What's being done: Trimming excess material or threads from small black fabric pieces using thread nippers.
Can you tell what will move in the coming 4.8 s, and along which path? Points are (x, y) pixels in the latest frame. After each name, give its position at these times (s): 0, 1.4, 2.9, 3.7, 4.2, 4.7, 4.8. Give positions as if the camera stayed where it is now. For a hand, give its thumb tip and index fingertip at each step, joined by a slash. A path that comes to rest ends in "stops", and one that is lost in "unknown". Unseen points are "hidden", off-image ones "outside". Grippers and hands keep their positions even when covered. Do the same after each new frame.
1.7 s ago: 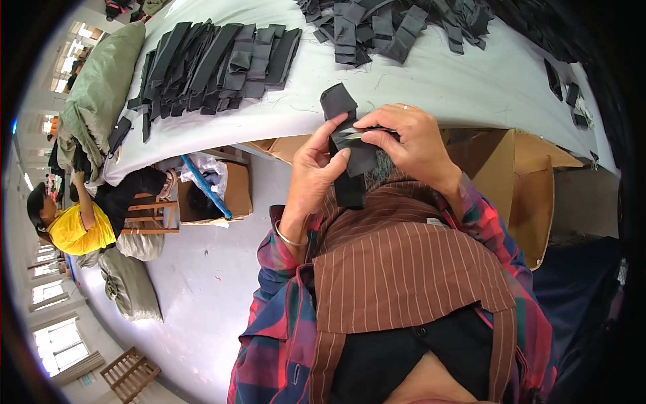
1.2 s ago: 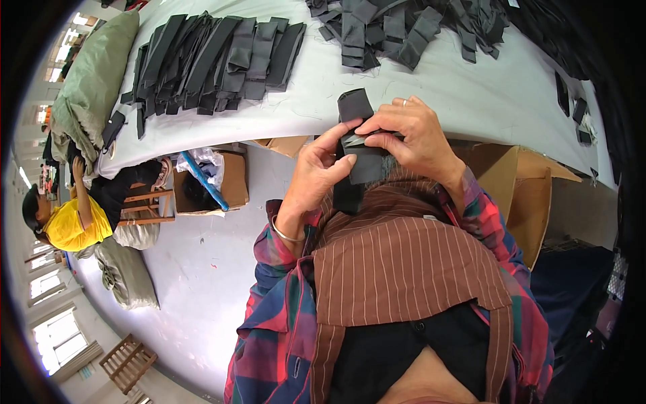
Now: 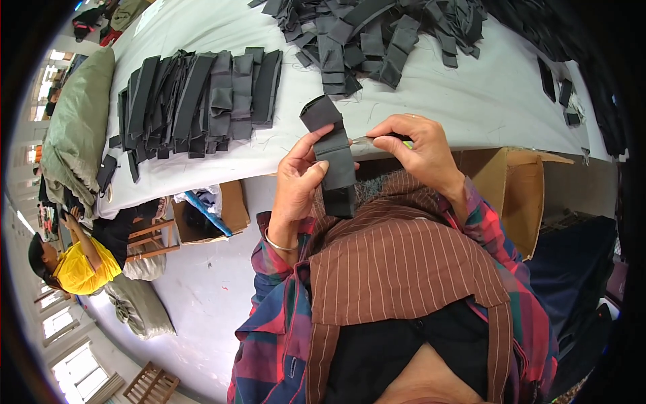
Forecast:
metal thread nippers with yellow-green ribbon: (382, 139) (364, 160) (367, 123) (363, 115) (356, 124) (365, 128) (363, 131)
black sewn fabric strip: (332, 154) (334, 147) (340, 151) (332, 152) (337, 162) stops
left hand: (327, 166)/(333, 127) (325, 151)/(328, 124) (333, 133)/(339, 125) (322, 134)/(329, 143) (328, 144)/(334, 156) stops
right hand: (379, 142)/(377, 135) (363, 164)/(364, 153) (350, 125)/(349, 118) (362, 124)/(353, 103) (358, 131)/(349, 117) (367, 132)/(359, 119) (365, 133)/(356, 123)

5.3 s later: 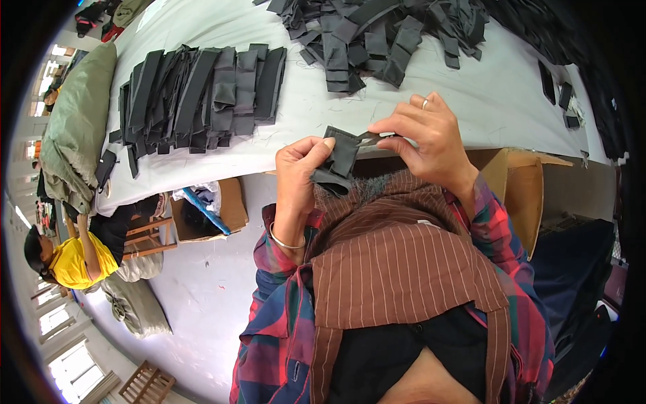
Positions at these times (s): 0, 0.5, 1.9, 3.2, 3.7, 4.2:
metal thread nippers with yellow-green ribbon: (382, 136) (383, 130) (383, 123) (374, 146) (380, 145) (381, 145)
black sewn fabric strip: (338, 160) (339, 154) (349, 164) (318, 138) stops
left hand: (331, 140)/(334, 152) (327, 136)/(333, 147) (341, 147)/(341, 149) (326, 157)/(319, 152) (325, 158)/(318, 158) (326, 156)/(315, 157)
right hand: (381, 141)/(381, 130) (381, 137)/(382, 125) (376, 132)/(377, 119) (367, 156)/(373, 148) (374, 148)/(379, 142) (378, 152)/(378, 141)

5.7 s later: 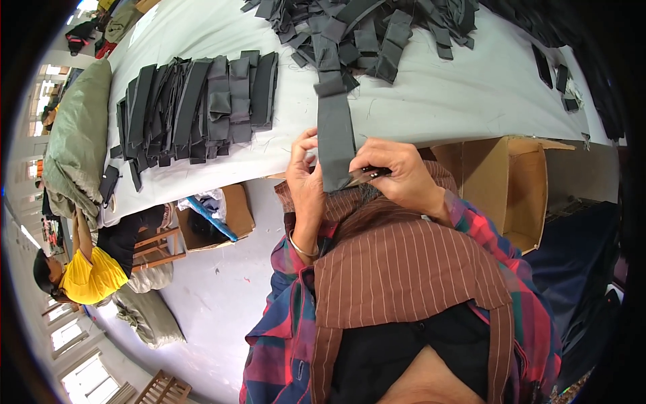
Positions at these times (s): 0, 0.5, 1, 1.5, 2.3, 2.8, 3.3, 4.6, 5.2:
metal thread nippers with yellow-green ribbon: (367, 175) (381, 150) (381, 137) (380, 137) (366, 145) (365, 145) (367, 144) (367, 139) (395, 125)
black sewn fabric strip: (335, 136) (328, 137) (335, 139) (332, 139) (343, 143) (349, 141) (352, 144) (346, 141) (330, 133)
left hand: (325, 151)/(314, 141) (331, 153)/(327, 143) (338, 155)/(334, 150) (332, 154)/(329, 152) (345, 161)/(341, 154) (350, 163)/(345, 156) (351, 166)/(347, 160) (337, 144)/(334, 126) (336, 119)/(327, 111)
right hand: (362, 176)/(355, 169) (369, 161)/(368, 148) (373, 140)/(378, 133) (375, 143)/(379, 133) (360, 153)/(364, 142) (360, 153)/(364, 142) (363, 151)/(368, 140) (349, 160)/(353, 133) (386, 131)/(384, 125)

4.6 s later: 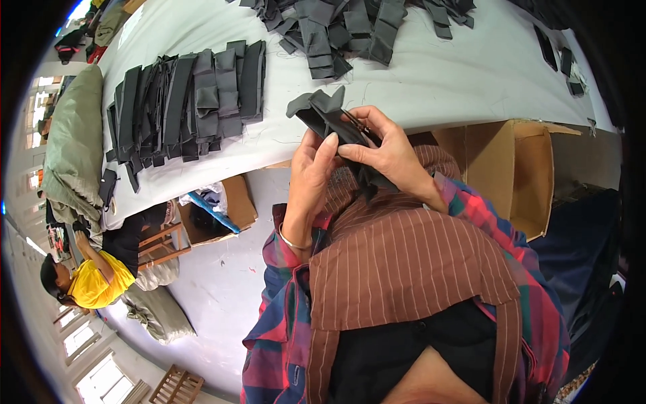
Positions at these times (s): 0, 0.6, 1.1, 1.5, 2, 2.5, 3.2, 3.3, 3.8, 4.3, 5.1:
metal thread nippers with yellow-green ribbon: (360, 126) (391, 110) (374, 121) (372, 123) (365, 120) (366, 120) hidden hidden hidden hidden (350, 131)
black sewn fabric strip: (338, 129) (322, 120) (332, 116) (336, 111) stops
left hand: (328, 134)/(325, 114) (325, 107)/(316, 99) (325, 105)/(321, 102) (339, 104)/(326, 100) (337, 105)/(329, 97) stops
right hand: (341, 150)/(345, 120) (382, 116)/(379, 110) (372, 126)/(371, 118) (374, 125)/(373, 119) (374, 119)/(369, 116) (368, 125)/(367, 116) (363, 123)/(361, 125) (363, 124)/(360, 124) (360, 132)/(358, 125) (361, 132)/(357, 123) (359, 131)/(360, 128)

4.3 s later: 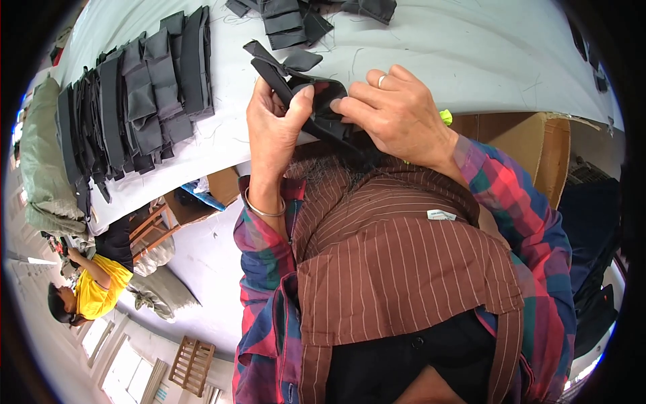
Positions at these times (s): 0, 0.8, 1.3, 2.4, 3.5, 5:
metal thread nippers with yellow-green ribbon: hidden (336, 119) (363, 64) (366, 87) (413, 88) hidden
black sewn fabric strip: (315, 103) (310, 104) (249, 142) (64, 137) stops
left hand: (311, 88)/(301, 72) (311, 89)/(301, 75) (223, 148)/(232, 126) (112, 386)/outside outside (293, 108)/(264, 57)
right hand: (352, 117)/(346, 106) (349, 119)/(350, 115) (357, 73)/(354, 61) (349, 96)/(352, 111) (400, 95)/(391, 93) outside

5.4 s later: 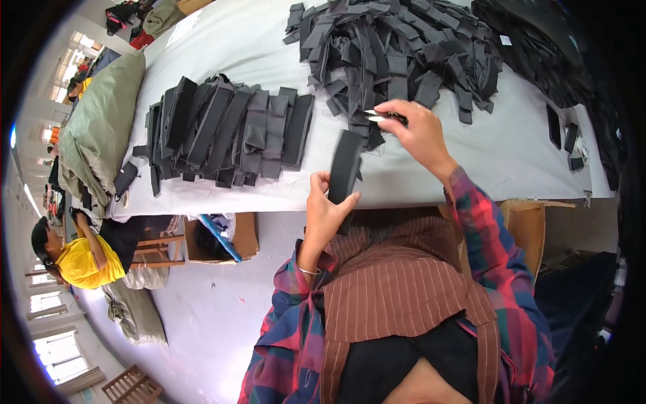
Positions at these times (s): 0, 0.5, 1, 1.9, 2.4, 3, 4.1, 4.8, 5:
metal thread nippers with yellow-green ribbon: (386, 116) (375, 172) (382, 167) (384, 191) (386, 190) (393, 183) (418, 165) (386, 201) (382, 205)
black sewn fabric strip: (345, 168) (351, 193) (355, 217) (360, 220) (360, 214) (362, 214) (390, 206) (375, 197) (377, 196)
left hand: (352, 192)/(333, 178) (352, 202)/(347, 178) (351, 219)/(350, 192) (347, 206)/(355, 192) (351, 204)/(358, 184) (355, 206)/(361, 186) (371, 231)/(374, 216) (364, 216)/(364, 217) (368, 216)/(366, 218)
right hand: (383, 122)/(383, 112) (373, 176)/(372, 166) (377, 171)/(376, 158) (384, 197)/(383, 186) (388, 197)/(386, 184) (393, 188)/(393, 179) (406, 156)/(402, 153) (386, 205)/(387, 194) (384, 206)/(385, 201)

